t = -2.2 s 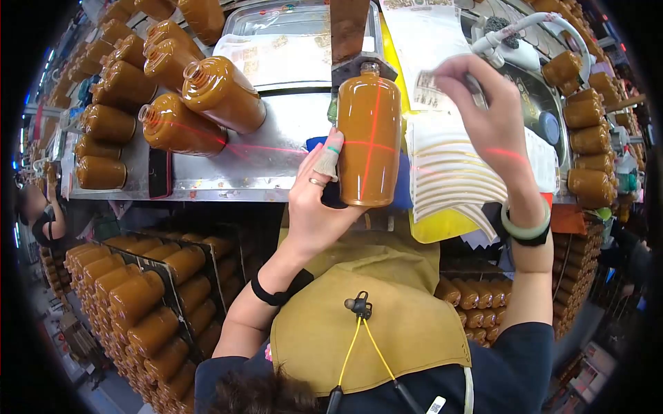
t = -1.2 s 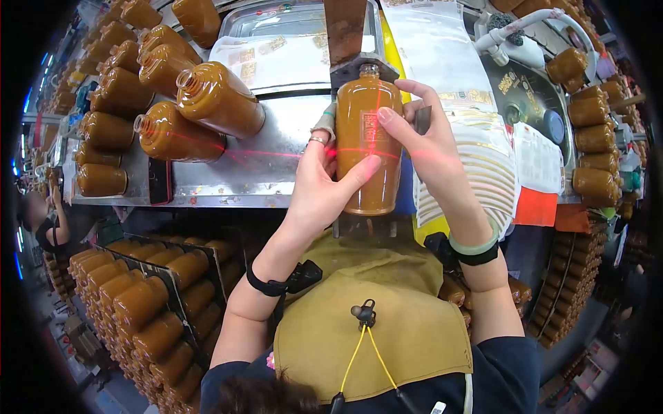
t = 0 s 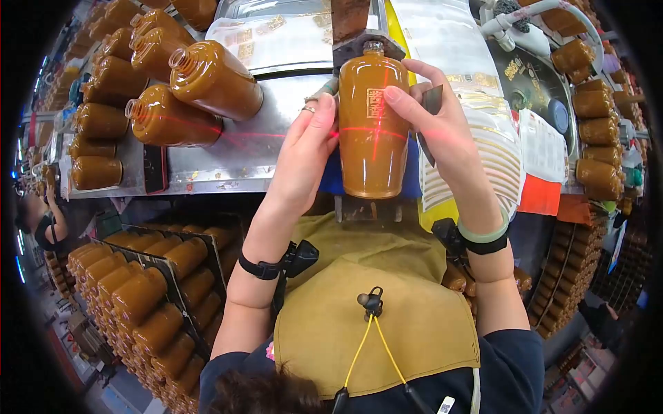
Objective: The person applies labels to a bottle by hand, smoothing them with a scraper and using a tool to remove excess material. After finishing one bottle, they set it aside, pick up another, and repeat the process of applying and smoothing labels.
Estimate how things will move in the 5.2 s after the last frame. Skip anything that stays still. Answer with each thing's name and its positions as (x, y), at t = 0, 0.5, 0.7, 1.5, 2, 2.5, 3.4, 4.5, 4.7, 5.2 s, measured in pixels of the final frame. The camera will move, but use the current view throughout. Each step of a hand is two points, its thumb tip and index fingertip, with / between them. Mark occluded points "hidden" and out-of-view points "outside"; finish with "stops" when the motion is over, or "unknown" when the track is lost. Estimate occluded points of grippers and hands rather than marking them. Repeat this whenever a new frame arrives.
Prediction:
dark flat scraper: (430, 107) (429, 104) (430, 103) (431, 102) (401, 173) (398, 180) hidden (437, 127) (438, 129) (432, 124)
left hand: (321, 93)/(344, 87) (359, 114)/(351, 89) (343, 107)/(350, 91) (371, 124)/(352, 89) (371, 124)/(350, 85) (369, 123)/(352, 86) (354, 102)/(342, 70) (271, 101)/(329, 88) (250, 109)/(329, 90) (379, 128)/(361, 104)
right hand: (384, 93)/(401, 67) (382, 93)/(402, 67) (382, 93)/(400, 67) (386, 90)/(400, 65) (402, 159)/(402, 138) (399, 166)/(398, 144) (405, 124)/(408, 113) (412, 104)/(414, 107) (424, 95)/(414, 106) (399, 110)/(408, 111)

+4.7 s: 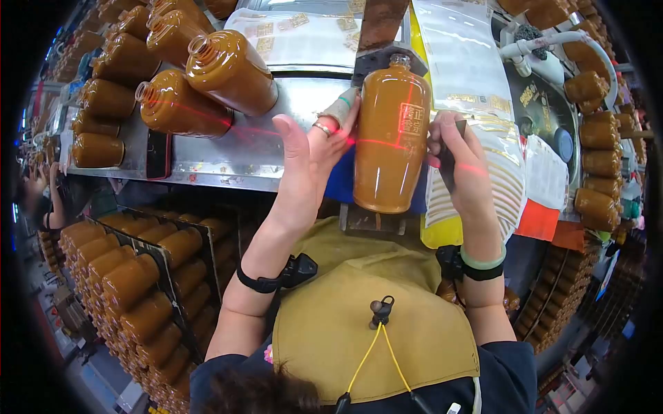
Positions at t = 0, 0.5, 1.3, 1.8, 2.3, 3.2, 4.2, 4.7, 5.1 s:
square gold character decal: (411, 119) (404, 118) (400, 118) (402, 117) (401, 117) (403, 117) (417, 122) (384, 115) (396, 116)
dark flat scraper: (452, 150) (448, 145) (460, 140) (428, 158) (424, 154) (415, 145) (386, 209) (405, 100) (408, 49)
left hand: (273, 110)/(350, 97) (398, 144)/(381, 116) (391, 132)/(375, 95) (396, 121)/(367, 69) (394, 115)/(370, 70) (368, 95)/(366, 68) (384, 196)/(355, 126) (370, 195)/(363, 139) (376, 199)/(362, 134)
right hand: (443, 115)/(432, 124) (418, 128)/(426, 129) (447, 143)/(461, 106) (438, 190)/(433, 167) (430, 193)/(420, 176) (433, 180)/(425, 158) (411, 195)/(398, 187) (417, 110)/(415, 92) (431, 60)/(428, 40)

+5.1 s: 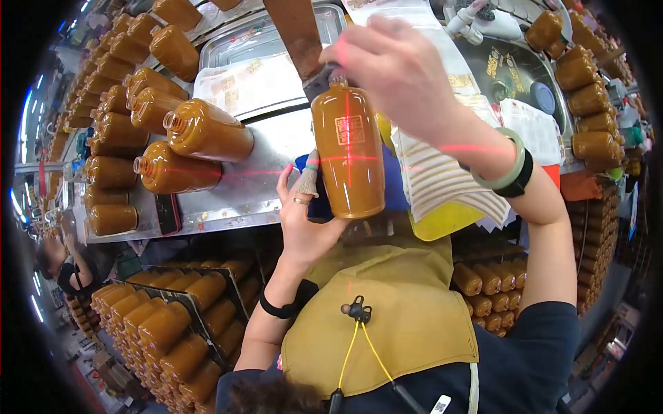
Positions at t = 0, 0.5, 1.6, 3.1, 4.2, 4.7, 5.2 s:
brown glazed bottle: (348, 150) (348, 147) (104, 203) hidden hidden (113, 200) (113, 200)
dark flat scraper: (324, 72) (391, 36) (402, 134) hidden hidden hidden hidden
brown glazed bottle: hidden hidden hidden outside outside (124, 234) (171, 231)
brown glazed bottle: hidden hidden hidden outside outside (355, 215) (184, 229)
brown glazed bottle: hidden hidden hidden outside outside (481, 190) (259, 207)
left hand: (355, 208)/(321, 155) (341, 140)/(332, 132) (117, 179)/(106, 215) outside unknown
right hand: (349, 73)/(337, 57) (403, 45)/(394, 27) (407, 138)/(406, 122) outside outside (429, 120)/(438, 110) (199, 205)/(199, 194)

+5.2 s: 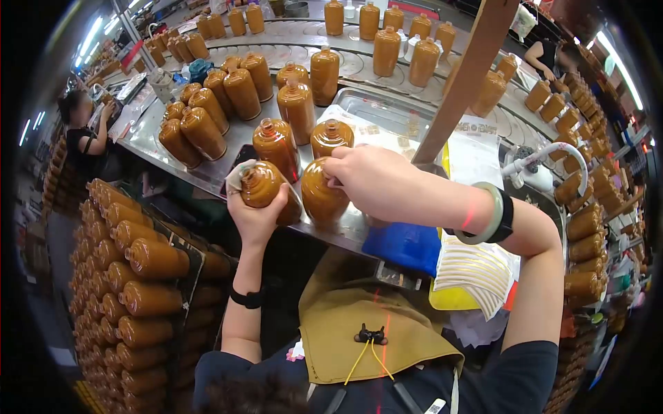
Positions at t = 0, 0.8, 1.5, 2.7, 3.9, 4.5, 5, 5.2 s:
dark flat scraper: hidden hidden hidden (310, 180) hidden hidden hidden (487, 250)
brown glazed bottle: (271, 191) (252, 209) (252, 196) (265, 180) (423, 223) stops
brown glazed bottle: (324, 193) (284, 179) (297, 182) stops
brown glazed bottle: (375, 214) (341, 168) (334, 182) hidden (343, 184) stops
left hand: (286, 186)/(257, 165) (253, 201)/(218, 181) (244, 179)/(215, 170) (255, 169)/(243, 153) (422, 236)/(413, 219) (413, 259)/(402, 207) (412, 258)/(407, 210) (408, 254)/(411, 212)
right hand: (341, 187)/(343, 181) (293, 181)/(288, 163) (330, 183)/(340, 166) (297, 173)/(310, 146) (440, 203)/(436, 191) (471, 235)/(478, 234) (478, 240)/(480, 239) (472, 242)/(474, 242)

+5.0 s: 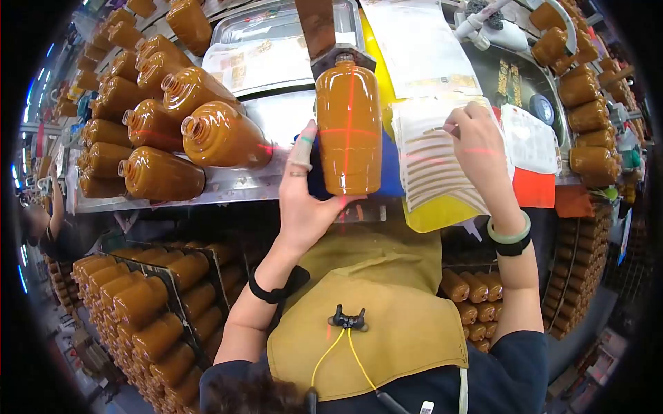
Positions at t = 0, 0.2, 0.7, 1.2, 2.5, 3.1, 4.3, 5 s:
dark flat scraper: hidden (464, 146) (418, 204) (410, 193) (414, 192) (420, 190) stops
thin gold decal strip: (433, 130) (417, 136) (361, 200) (359, 191) (359, 191) (366, 190) stops
left hand: (357, 187)/(318, 128) (351, 183)/(324, 128) (353, 189)/(316, 129) (343, 187)/(315, 137) (338, 183)/(334, 189) (347, 182)/(341, 188) (356, 185)/(360, 185) (355, 184)/(355, 186)
right hand: (450, 129)/(451, 127) (437, 139)/(440, 138) (377, 205)/(382, 202) (375, 191)/(382, 190) (380, 187)/(387, 186) (388, 190)/(391, 187) stops

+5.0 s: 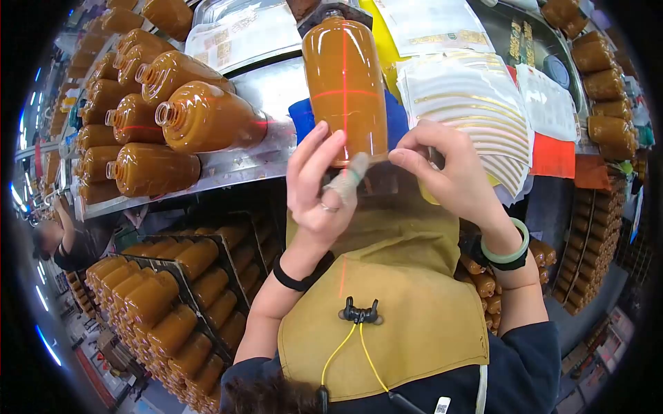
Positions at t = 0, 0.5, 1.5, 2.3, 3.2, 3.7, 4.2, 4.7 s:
dark flat scraper: (436, 157) (436, 157) (424, 156) (414, 146) (413, 146) hidden hidden hidden
thin gold decal strip: (373, 159) (374, 160) (360, 161) (355, 162) (357, 162) (371, 156) (368, 163) (363, 162)
left hand: (358, 155)/(357, 158) (351, 160)/(335, 144) (335, 161)/(320, 143) (334, 160)/(324, 141) (336, 159)/(332, 155) (364, 161)/(366, 144) (370, 158)/(360, 118) (349, 151)/(322, 98)
right hand: (397, 157)/(402, 155) (397, 159)/(401, 158) (384, 156)/(395, 155) (373, 156)/(389, 148) (371, 158)/(387, 145) (398, 130)/(389, 136) (476, 33)/(476, 27) (516, 35)/(517, 34)

